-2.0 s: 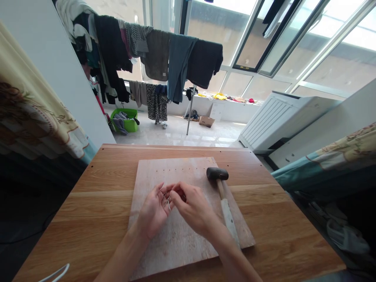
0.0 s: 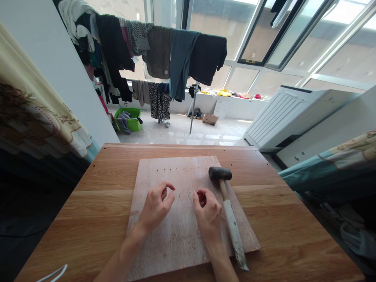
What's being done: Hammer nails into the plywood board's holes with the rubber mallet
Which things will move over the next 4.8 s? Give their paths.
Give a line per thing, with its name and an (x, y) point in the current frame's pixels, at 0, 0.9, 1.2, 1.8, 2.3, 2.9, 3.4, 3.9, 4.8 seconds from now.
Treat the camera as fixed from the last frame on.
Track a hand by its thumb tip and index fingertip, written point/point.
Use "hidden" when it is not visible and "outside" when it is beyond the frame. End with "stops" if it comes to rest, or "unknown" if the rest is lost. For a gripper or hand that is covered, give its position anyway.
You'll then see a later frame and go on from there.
left hand: (173, 193)/(174, 192) (180, 196)/(181, 197) (181, 194)/(181, 197) (181, 194)/(182, 198) (181, 193)/(183, 198) (176, 184)/(177, 190) (168, 184)/(164, 194) (164, 183)/(161, 191) (167, 182)/(168, 188)

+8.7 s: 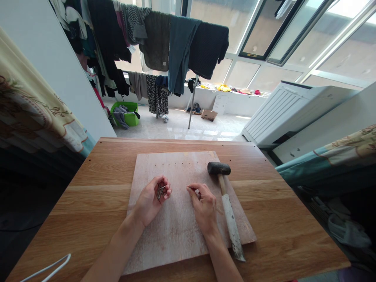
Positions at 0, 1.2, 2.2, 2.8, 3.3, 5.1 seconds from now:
bunch of metal nails: (161, 191) (159, 191) (161, 192) (142, 185) hidden (72, 188)
left hand: (165, 177)/(165, 183) (166, 176)/(165, 183) (168, 178)/(172, 183) (156, 176)/(155, 177) (167, 185)/(160, 194) (122, 235)/(126, 217)
right hand: (190, 187)/(187, 190) (189, 187)/(187, 188) (192, 185)/(190, 184) (187, 208)/(180, 207) (199, 232)/(192, 228) (234, 206)/(238, 198)

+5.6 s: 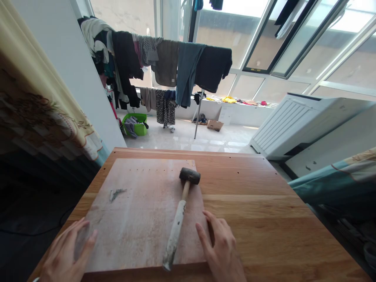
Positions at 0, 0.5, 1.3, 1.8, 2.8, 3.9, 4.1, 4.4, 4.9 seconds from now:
plywood board: (149, 205) (139, 205) (170, 218) (179, 223) stops
rubber mallet: (183, 200) (183, 200) (183, 200) (183, 200) (230, 215) (226, 225) stops
bunch of metal nails: (116, 193) (116, 193) (116, 193) (116, 193) (116, 193) (116, 193) (116, 193) (155, 209) (151, 211)
right hand: (201, 224)/(203, 213) (186, 230)/(184, 218) (233, 236)/(231, 226) (234, 239)/(234, 227) (231, 233)/(228, 220) (230, 250)/(227, 228) (232, 253)/(227, 230) stops

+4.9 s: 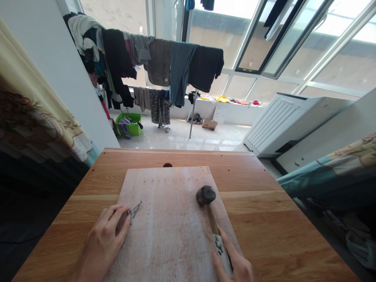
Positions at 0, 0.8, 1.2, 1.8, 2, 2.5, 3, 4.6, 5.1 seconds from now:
rubber mallet: (213, 222) (213, 222) (214, 223) (214, 222) (214, 223) (214, 223) (215, 223) (200, 224) (183, 229)
bunch of metal nails: (135, 211) (133, 210) (138, 198) stops
left hand: (129, 216)/(130, 210) (135, 210)/(136, 210) (134, 200)/(136, 202) (134, 202)/(134, 205) (136, 201)/(136, 204) (134, 207)/(134, 211) (133, 217)/(136, 218) (134, 212)/(139, 217) (135, 213)/(140, 215)
right hand: (220, 249)/(215, 227) (218, 249)/(216, 228) (219, 249)/(216, 228) (219, 249)/(216, 227) (219, 250)/(216, 228) (218, 249)/(217, 228) (218, 249)/(216, 228) (206, 248)/(210, 232) unknown

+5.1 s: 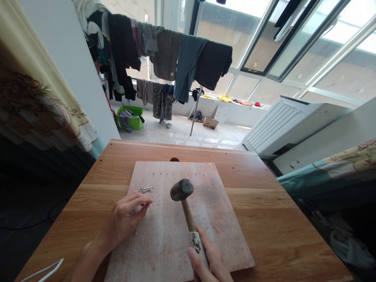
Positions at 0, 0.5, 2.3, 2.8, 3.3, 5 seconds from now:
rubber mallet: (199, 219) (182, 222) hidden (191, 222) (191, 223) (188, 224)
left hand: (147, 203)/(152, 205) (145, 203)/(150, 204) (143, 204)/(147, 195) (139, 196)/(138, 200) (140, 196)/(138, 201) (155, 202)/(162, 193)

